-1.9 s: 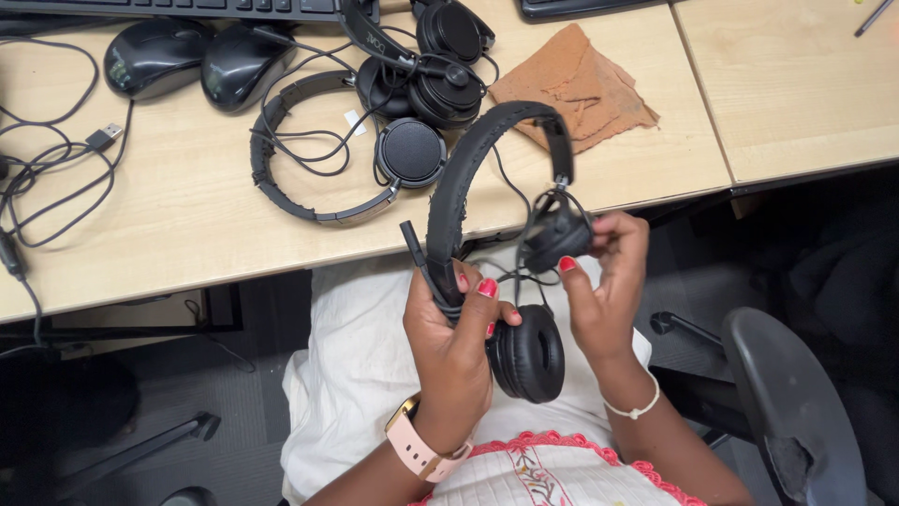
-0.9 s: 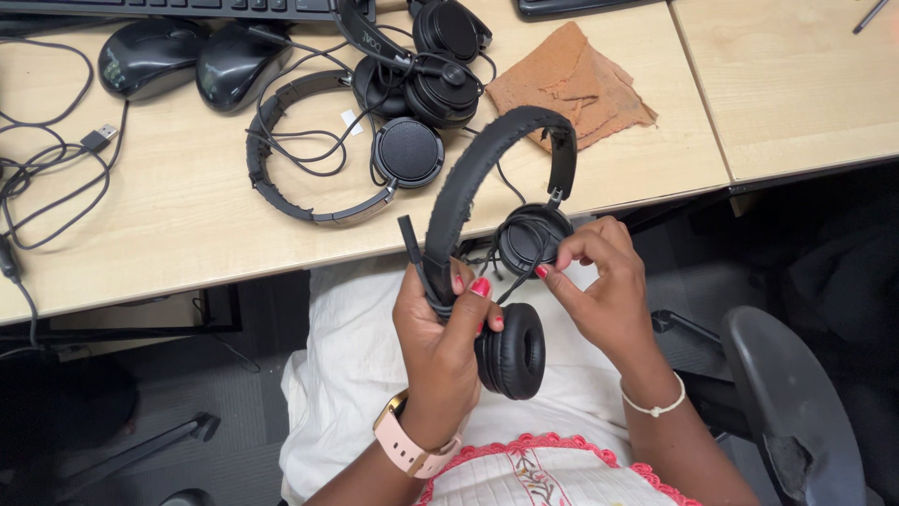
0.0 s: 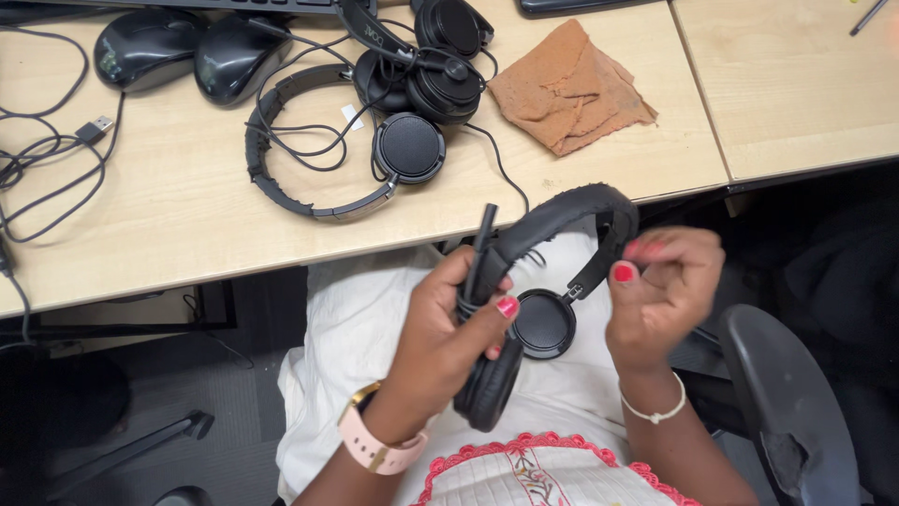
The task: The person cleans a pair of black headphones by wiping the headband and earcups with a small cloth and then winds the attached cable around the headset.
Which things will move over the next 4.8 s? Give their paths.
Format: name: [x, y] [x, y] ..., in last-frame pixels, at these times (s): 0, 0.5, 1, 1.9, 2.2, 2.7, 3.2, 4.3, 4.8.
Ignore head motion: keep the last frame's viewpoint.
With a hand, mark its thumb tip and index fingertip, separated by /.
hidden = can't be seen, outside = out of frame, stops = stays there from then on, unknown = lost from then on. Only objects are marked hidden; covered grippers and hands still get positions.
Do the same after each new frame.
black wired headset with microphone: [534, 295] [518, 290] [494, 271] [518, 344] [525, 340] [437, 257] [474, 329] [435, 246] [498, 309]
left hand: [508, 304]/[506, 284] [491, 311]/[520, 265] [495, 316]/[493, 240] [526, 400]/[543, 323] [483, 382]/[500, 332] [325, 236]/[358, 253] [469, 297]/[499, 298] [291, 205]/[346, 208] [483, 268]/[482, 253]
right hand: [617, 260]/[651, 248] [524, 309]/[507, 311] [538, 362]/[539, 369] [730, 261]/[716, 263] [624, 238]/[619, 243] [522, 342]/[521, 343] [831, 305]/[779, 306] [560, 380]/[543, 372] [809, 389]/[771, 372]

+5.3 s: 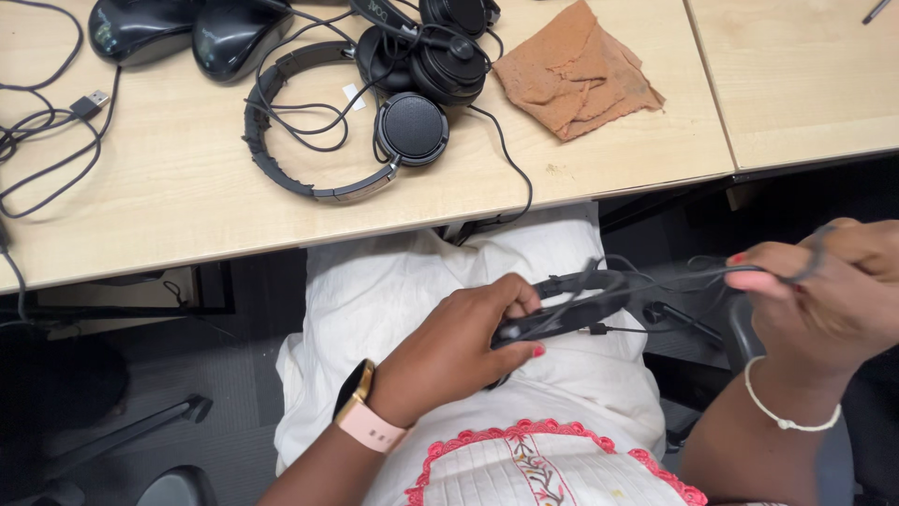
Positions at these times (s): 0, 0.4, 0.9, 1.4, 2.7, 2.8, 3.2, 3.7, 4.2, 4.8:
black wired headset with microphone: [548, 316] [562, 335] [494, 278] [501, 315] [252, 184] [220, 175] [246, 182] [274, 74] [279, 85] [278, 84]
left hand: [529, 351]/[527, 310] [525, 345]/[532, 312] [432, 221]/[440, 224] [473, 245]/[473, 237] [119, 238]/[219, 259] [86, 242]/[192, 260] [93, 223]/[194, 252] [134, 42]/[207, 89] [217, 64]/[200, 66] [443, 142]/[402, 47]
right hand: [715, 284]/[755, 253] [698, 190]/[711, 207] [537, 374]/[546, 369] [688, 329]/[654, 343] [559, 292]/[559, 231] [557, 297]/[557, 233] [570, 241]/[582, 234] [642, 205]/[654, 197] [559, 38]/outside [498, 90]/[484, 29]

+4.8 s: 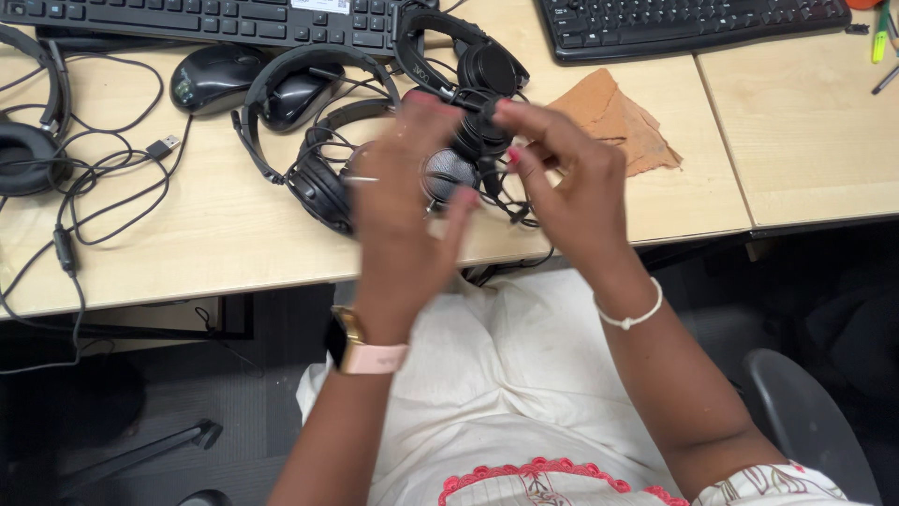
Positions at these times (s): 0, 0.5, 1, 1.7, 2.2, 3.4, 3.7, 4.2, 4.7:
small orange cloth: [615, 121] [615, 121] [615, 121] [615, 121] [615, 121] [615, 121] [615, 121] [615, 121] [593, 141]
left hand: [466, 192]/[435, 117] [433, 197]/[441, 192] [536, 282]/[530, 249] [559, 321]/[594, 251] [508, 279]/[489, 254] [514, 305]/[480, 247] [504, 300]/[483, 288] [458, 274]/[446, 278] [494, 289]/[481, 284]
right hand: [517, 147]/[505, 97] [619, 206]/[578, 166] [527, 320]/[520, 231] [541, 341]/[544, 236] [728, 215]/[749, 187] [542, 292]/[540, 277] [534, 300]/[538, 274] [580, 188]/[603, 137] [576, 191]/[590, 179]

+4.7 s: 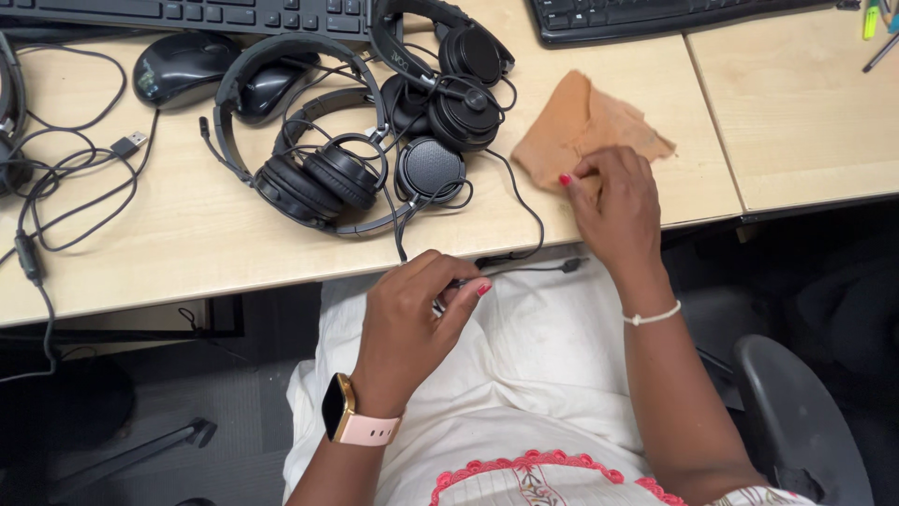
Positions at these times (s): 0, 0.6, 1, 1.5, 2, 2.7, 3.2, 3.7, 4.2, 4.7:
small orange cloth: [584, 129] [584, 160] [639, 256] [580, 313] [568, 310] [612, 284] [575, 295] [655, 286] [716, 251] [559, 291]
left hand: [485, 285]/[471, 279] [495, 278]/[488, 270] [454, 241]/[453, 228] [519, 286]/[532, 266] [527, 312]/[531, 293] [494, 277]/[500, 264] [545, 295]/[547, 279] [516, 307]/[500, 275] [478, 272]/[468, 265] [522, 311]/[517, 307]
right hand: [568, 180]/[582, 167] [557, 194]/[573, 195] [682, 196]/[635, 170] [637, 264]/[609, 240] [531, 320]/[545, 251] [581, 257]/[594, 232] [566, 287]/[551, 241] [658, 243]/[674, 219] [713, 209]/[715, 197] [526, 291]/[523, 252]

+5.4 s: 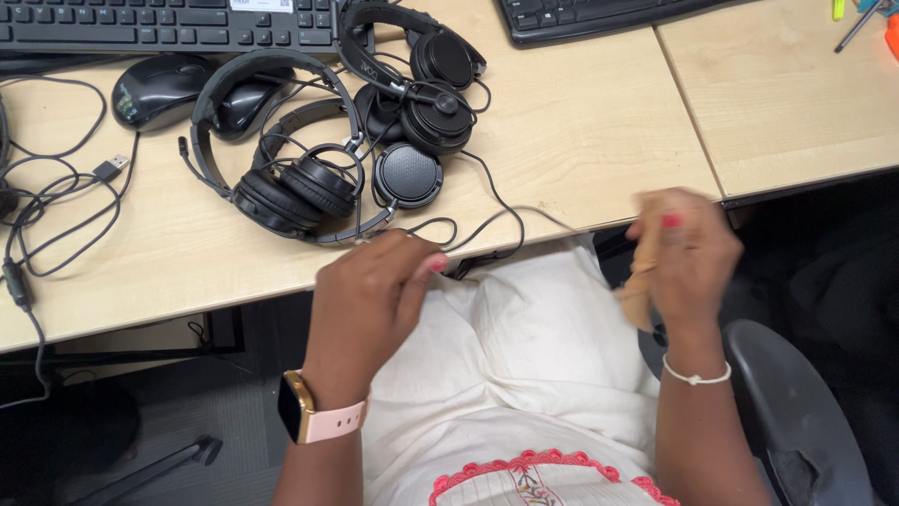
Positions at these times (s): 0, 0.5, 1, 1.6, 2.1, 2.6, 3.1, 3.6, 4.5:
small orange cloth: [646, 257] [525, 279] [624, 238] [551, 122] [576, 100] [469, 140] [519, 118] [636, 137] [465, 173]
left hand: [445, 258]/[431, 260] [514, 289]/[506, 283] [459, 231]/[449, 220] [424, 108]/[417, 102] [439, 119]/[430, 115] [442, 137]/[435, 126] [447, 147]/[432, 139] [432, 146]/[422, 153] [455, 155]/[433, 157]
right hand: [667, 206]/[653, 196] [525, 275]/[514, 242] [613, 185]/[607, 183] [537, 94]/[543, 87] [604, 70]/[581, 57] [451, 151]/[465, 106] [498, 119]/[514, 90] [677, 96]/[690, 82] [455, 209]/[459, 130]

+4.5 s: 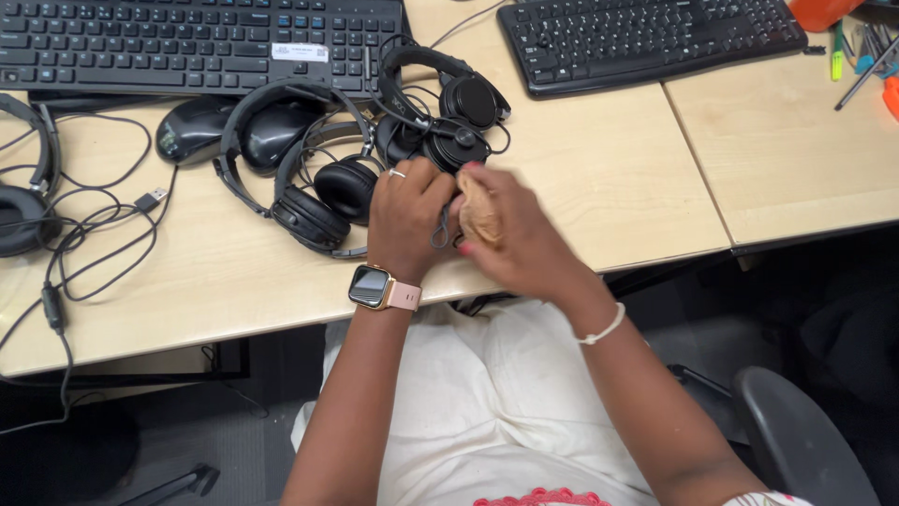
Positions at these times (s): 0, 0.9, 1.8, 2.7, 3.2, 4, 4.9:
small orange cloth: [478, 211] [584, 178] [496, 190] [509, 197] [562, 182] [463, 221] [594, 183]
left hand: [468, 194]/[448, 195] [424, 178]/[419, 190] [494, 212]/[480, 194] [478, 194]/[481, 186] [435, 173]/[450, 170] [455, 179]/[451, 173] [408, 166]/[419, 173]
right hand: [468, 243]/[474, 172] [572, 180]/[569, 147] [496, 190]/[486, 155] [499, 222]/[496, 156] [548, 182]/[552, 150] [438, 251]/[472, 145] [596, 185]/[590, 156]

